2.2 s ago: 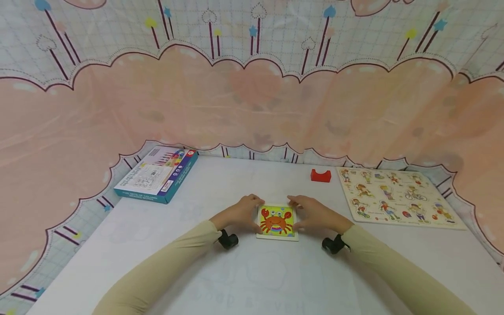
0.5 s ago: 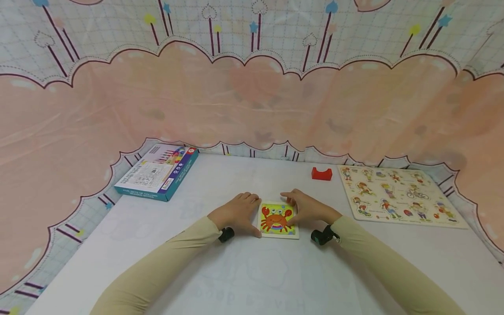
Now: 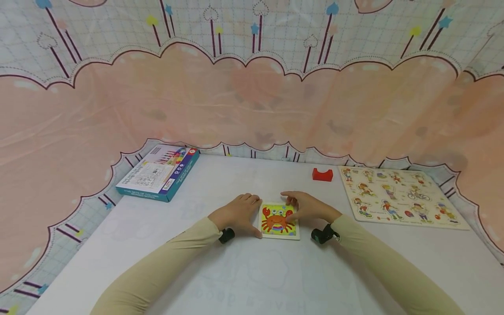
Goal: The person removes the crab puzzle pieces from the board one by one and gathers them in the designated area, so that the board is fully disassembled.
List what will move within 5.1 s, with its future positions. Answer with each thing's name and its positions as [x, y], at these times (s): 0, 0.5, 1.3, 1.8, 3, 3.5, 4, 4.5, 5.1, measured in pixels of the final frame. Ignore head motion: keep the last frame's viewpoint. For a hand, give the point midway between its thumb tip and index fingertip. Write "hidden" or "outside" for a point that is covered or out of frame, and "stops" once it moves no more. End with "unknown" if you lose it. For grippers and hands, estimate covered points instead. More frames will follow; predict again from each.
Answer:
right hand: [277, 208] [275, 215] [276, 218] stops

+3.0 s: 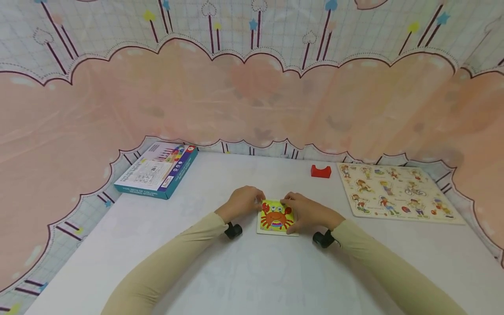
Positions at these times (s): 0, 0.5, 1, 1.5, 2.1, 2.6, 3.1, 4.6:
yellow puzzle piece with red crab claw: [265, 207] [265, 207] [265, 207] [265, 206] [265, 206] [266, 205] [263, 202] [226, 176]
left hand: [258, 204] [259, 204] [258, 204] [259, 204] [259, 204] [259, 204] [256, 200] [220, 176]

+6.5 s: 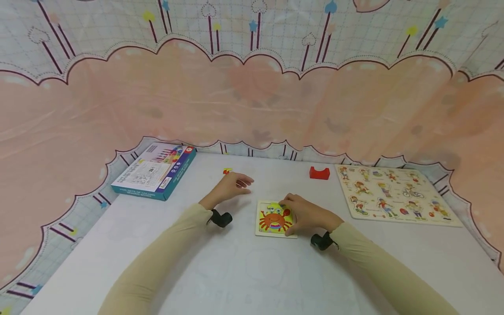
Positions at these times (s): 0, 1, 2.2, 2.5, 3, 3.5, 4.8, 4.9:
left hand: [246, 186] [266, 209] stops

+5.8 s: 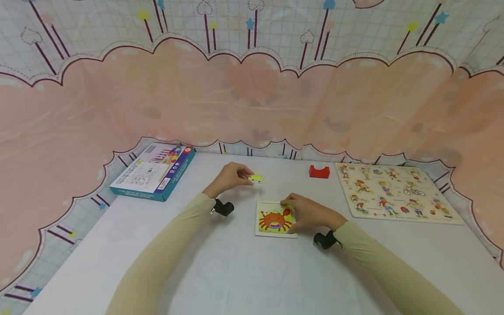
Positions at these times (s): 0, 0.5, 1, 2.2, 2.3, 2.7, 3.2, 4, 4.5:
yellow puzzle piece with crab eyes: [256, 179] [240, 165] [239, 170] stops
left hand: [249, 180] [233, 167] [231, 172] [271, 207] [273, 208] [275, 209] [275, 215] [276, 214] [278, 208]

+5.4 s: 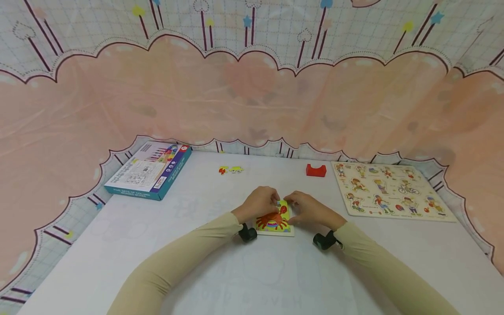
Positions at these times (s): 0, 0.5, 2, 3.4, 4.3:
yellow puzzle piece with red crab claw: [283, 207] [283, 208] [254, 172] [250, 171] [250, 171]
left hand: [274, 207] [274, 206] [246, 171] [243, 171] [242, 175]
right hand: [279, 212] [279, 211] [276, 221] stops

